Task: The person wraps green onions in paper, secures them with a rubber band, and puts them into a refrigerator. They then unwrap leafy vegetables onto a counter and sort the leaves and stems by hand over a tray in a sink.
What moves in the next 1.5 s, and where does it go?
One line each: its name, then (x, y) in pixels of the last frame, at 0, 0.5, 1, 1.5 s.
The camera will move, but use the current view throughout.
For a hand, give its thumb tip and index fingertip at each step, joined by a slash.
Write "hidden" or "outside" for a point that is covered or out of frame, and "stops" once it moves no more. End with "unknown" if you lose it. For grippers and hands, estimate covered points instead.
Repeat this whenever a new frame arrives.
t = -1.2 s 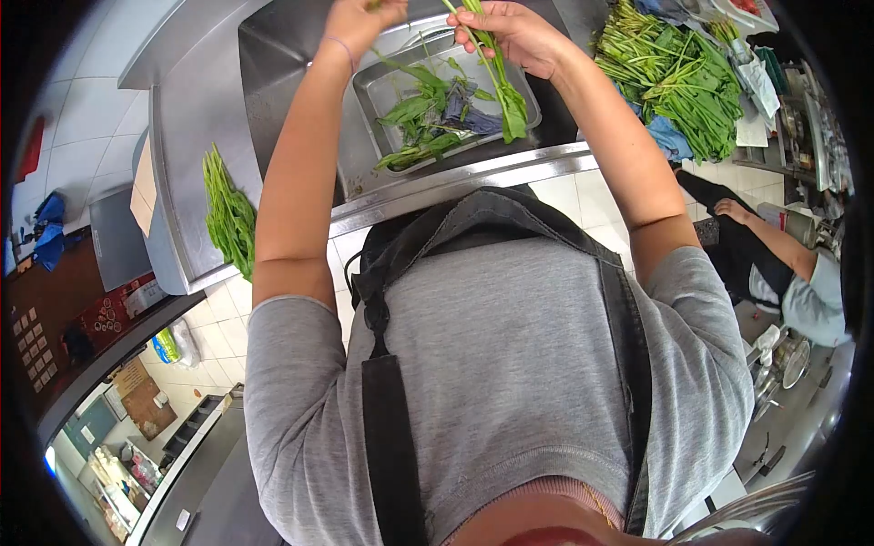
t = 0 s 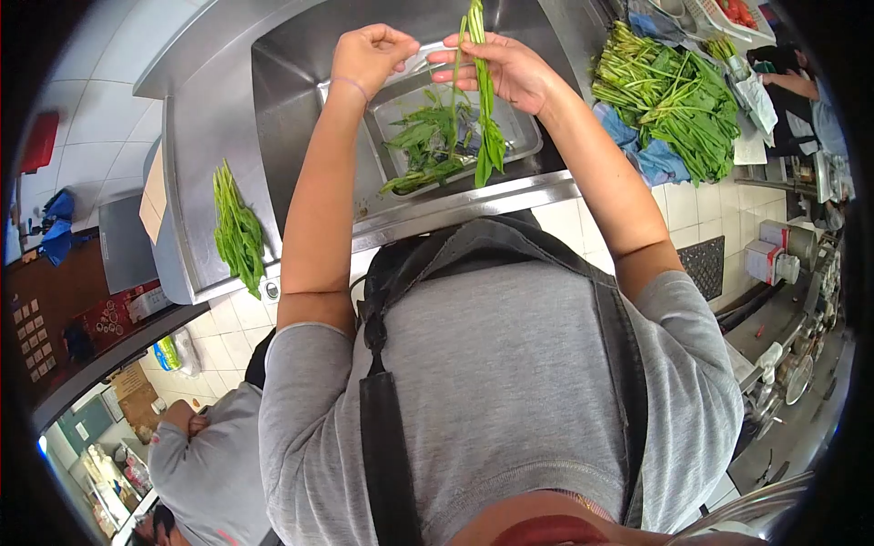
leafy green vegetable stalk: (485, 96) (482, 91) (465, 86) (442, 104)
left hand: (419, 48)/(413, 43) (454, 32)/(446, 25) (428, 17)/(434, 25) (431, 22)/(442, 26)
right hand: (465, 37)/(443, 43) (448, 59)/(437, 61) (462, 37)/(451, 42) (446, 51)/(442, 58)

